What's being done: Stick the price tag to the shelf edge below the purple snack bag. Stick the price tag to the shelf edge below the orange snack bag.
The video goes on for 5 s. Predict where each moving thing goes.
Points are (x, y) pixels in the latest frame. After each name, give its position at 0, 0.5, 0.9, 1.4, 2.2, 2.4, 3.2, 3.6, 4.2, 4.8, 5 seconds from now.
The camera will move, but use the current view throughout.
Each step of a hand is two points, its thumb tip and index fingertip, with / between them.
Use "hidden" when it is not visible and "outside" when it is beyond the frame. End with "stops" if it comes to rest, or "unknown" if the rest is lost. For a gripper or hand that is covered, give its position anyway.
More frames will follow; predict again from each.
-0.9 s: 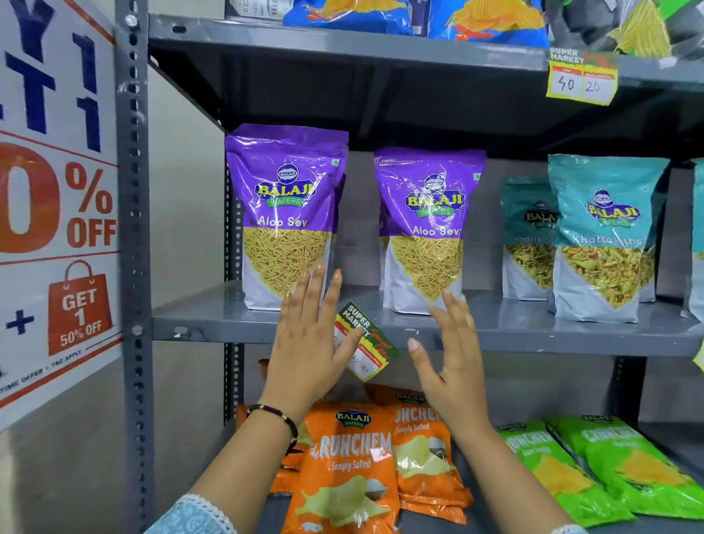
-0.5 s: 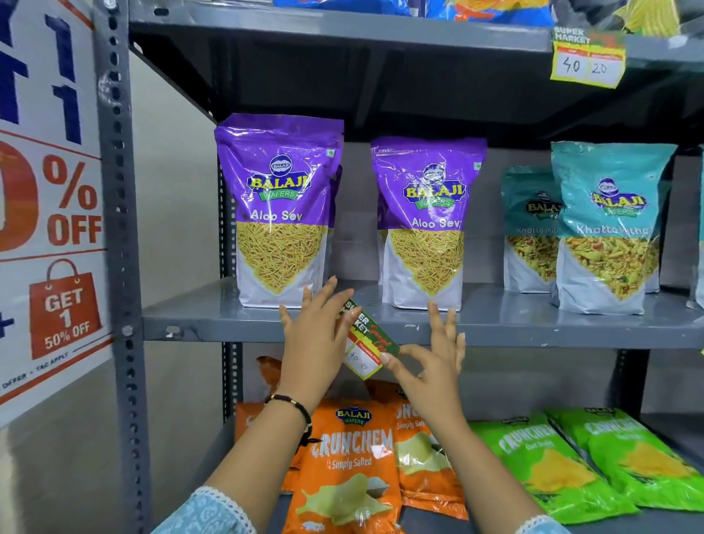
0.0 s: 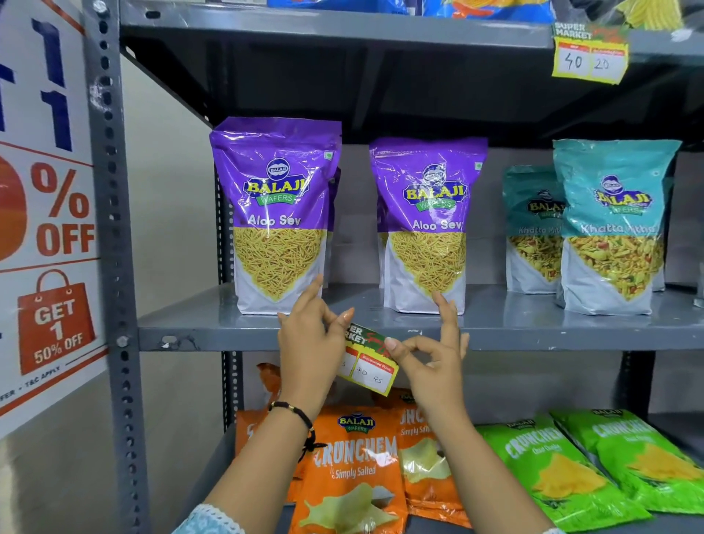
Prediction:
left hand: (350, 314)/(336, 333) (343, 323)/(331, 339) (352, 331)/(340, 325) (347, 330)/(340, 330) outside outside outside outside outside (378, 509)/(362, 465) (434, 454)/(412, 397)
right hand: (384, 338)/(392, 355) (384, 327)/(394, 343) (375, 331)/(382, 322) (370, 331)/(387, 329) outside outside outside outside outside (399, 511)/(395, 489) (448, 433)/(460, 394)

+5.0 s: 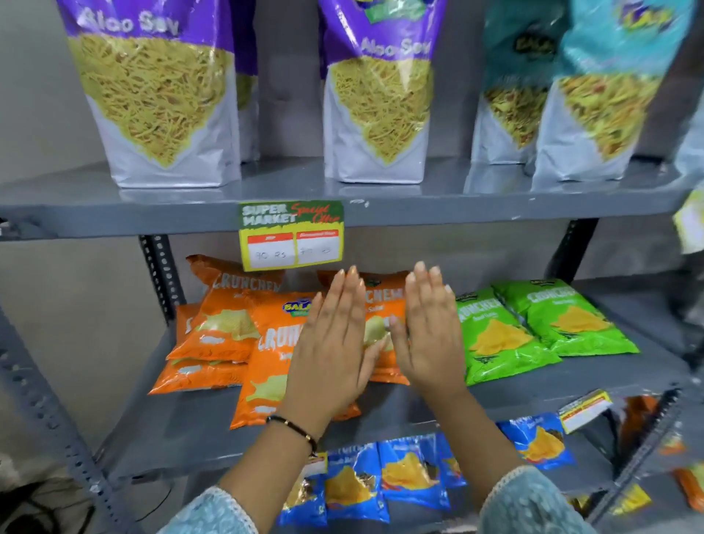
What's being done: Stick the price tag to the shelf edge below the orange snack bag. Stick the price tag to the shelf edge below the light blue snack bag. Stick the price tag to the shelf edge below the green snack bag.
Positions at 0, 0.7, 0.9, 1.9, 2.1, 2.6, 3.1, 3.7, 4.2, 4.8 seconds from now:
left hand: (379, 334)/(356, 279) (669, 200)/(660, 136) outside (692, 192)/(693, 212) outside/(691, 207) outside/(693, 186) outside/(696, 174) (587, 410)/(575, 380) (570, 407)/(549, 405) (570, 427)/(567, 424)
right hand: (396, 312)/(411, 273) outside outside outside outside outside outside (605, 380)/(609, 342) (590, 403)/(596, 402) (584, 406)/(601, 403)

